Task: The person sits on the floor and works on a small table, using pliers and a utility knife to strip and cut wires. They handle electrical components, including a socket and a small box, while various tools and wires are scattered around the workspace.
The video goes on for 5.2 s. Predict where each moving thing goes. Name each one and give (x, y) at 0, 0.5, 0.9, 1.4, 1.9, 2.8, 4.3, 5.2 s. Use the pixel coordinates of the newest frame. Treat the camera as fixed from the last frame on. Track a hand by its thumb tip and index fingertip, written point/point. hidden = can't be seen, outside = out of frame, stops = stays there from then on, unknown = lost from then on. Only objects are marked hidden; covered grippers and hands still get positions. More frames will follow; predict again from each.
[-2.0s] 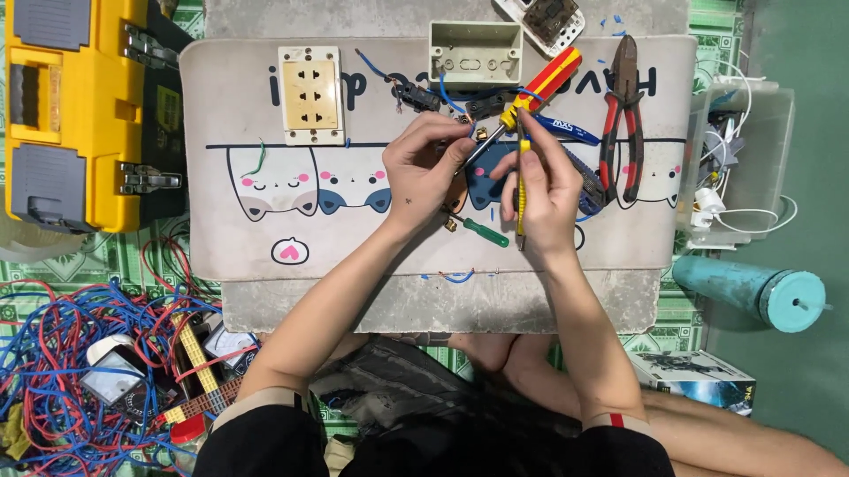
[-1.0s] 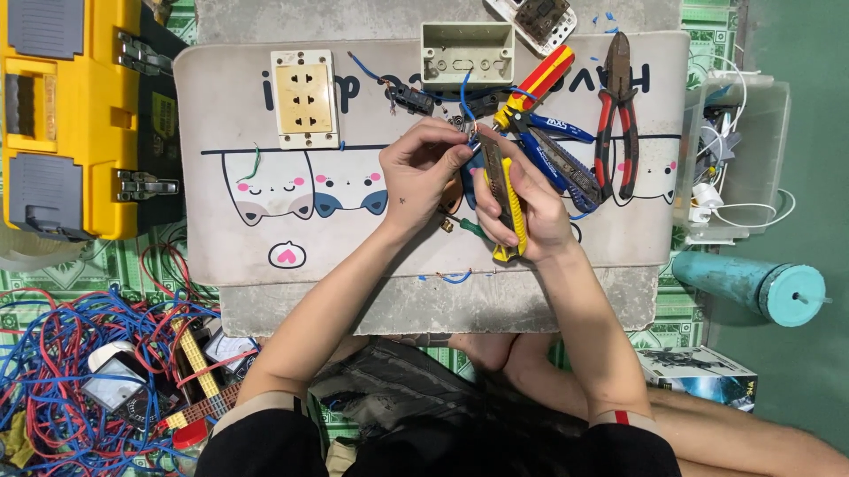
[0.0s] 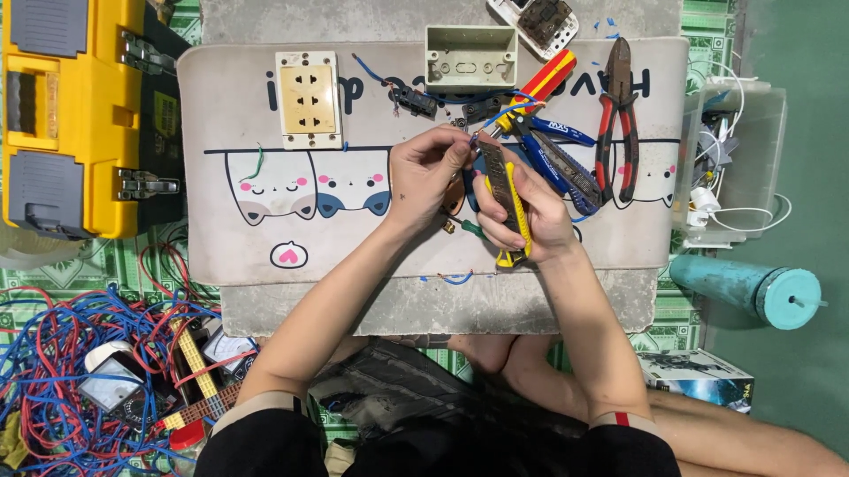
short blue wire: (504, 111) (496, 98) (477, 96) (482, 100) (494, 100) (467, 109) (464, 114) (471, 113)
left hand: (469, 139)/(475, 140) (471, 138)/(475, 137) (475, 140)/(475, 135) (474, 142)/(477, 141) (479, 143)/(480, 114) (470, 136)/(469, 135) (468, 136)/(477, 137) (475, 148)/(479, 142)
right hand: (515, 168)/(477, 138) (514, 166)/(479, 129) (514, 170)/(479, 132) (513, 170)/(476, 137) (512, 167)/(475, 142) (507, 165)/(489, 127) (499, 178)/(475, 142) (511, 167)/(486, 131)

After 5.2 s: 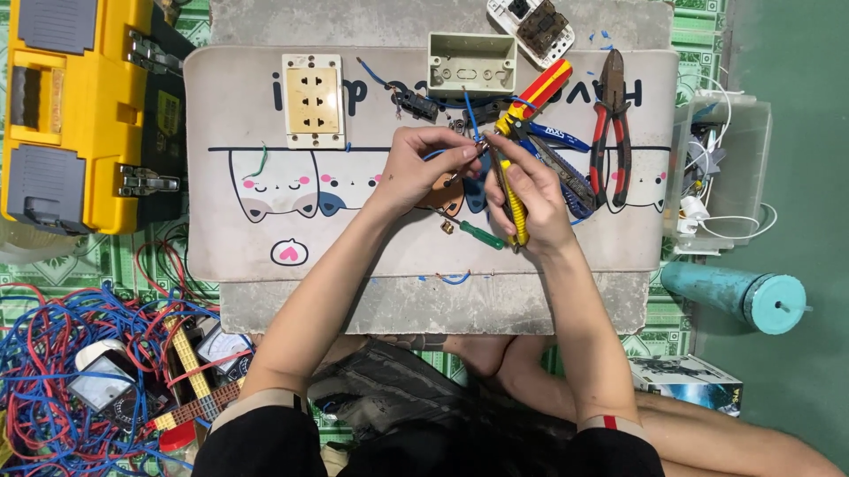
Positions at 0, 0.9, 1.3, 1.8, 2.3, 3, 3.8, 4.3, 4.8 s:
right hand: (511, 169)/(487, 134) (501, 170)/(481, 134) (509, 164)/(490, 128) (505, 167)/(489, 128) (500, 173)/(493, 127) (495, 177)/(484, 137) (496, 176)/(481, 140) (492, 176)/(478, 139) (501, 175)/(490, 138)

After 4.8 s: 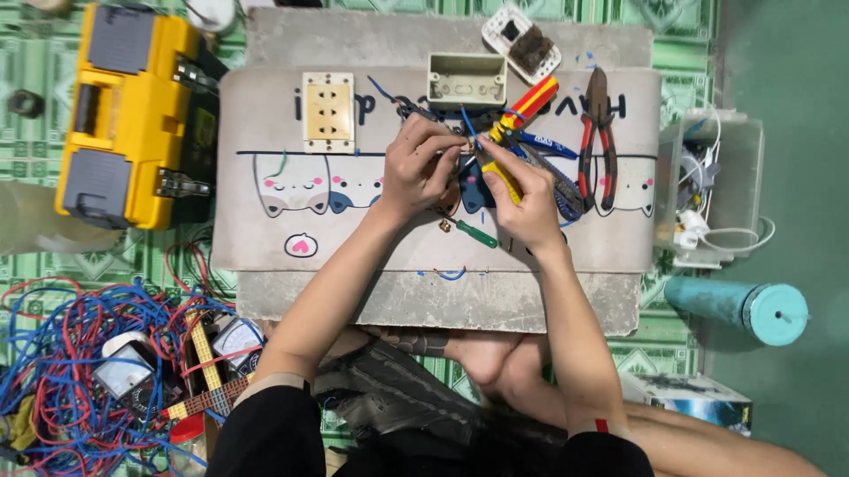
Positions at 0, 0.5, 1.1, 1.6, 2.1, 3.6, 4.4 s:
yellow utility knife: (500, 180) (500, 191) (529, 214) (485, 212) (495, 202) (577, 144) (488, 185)
short blue wire: (468, 126) (477, 142) (515, 151) (458, 143) (426, 152) (581, 119) (468, 138)
curved blue wire piece: hidden hidden (439, 130) (422, 174) (455, 182) hidden hidden
left hand: (456, 144)/(466, 143) (390, 101)/(415, 96) (425, 118)/(440, 116) (463, 160)/(478, 142) (455, 164)/(457, 154) (499, 194)/(493, 196) (441, 136)/(445, 130)
right hand: (489, 172)/(478, 138) (481, 187)/(475, 158) (506, 218)/(500, 178) (472, 213)/(463, 181) (481, 201)/(473, 169) (577, 145)/(585, 111) (483, 178)/(494, 132)

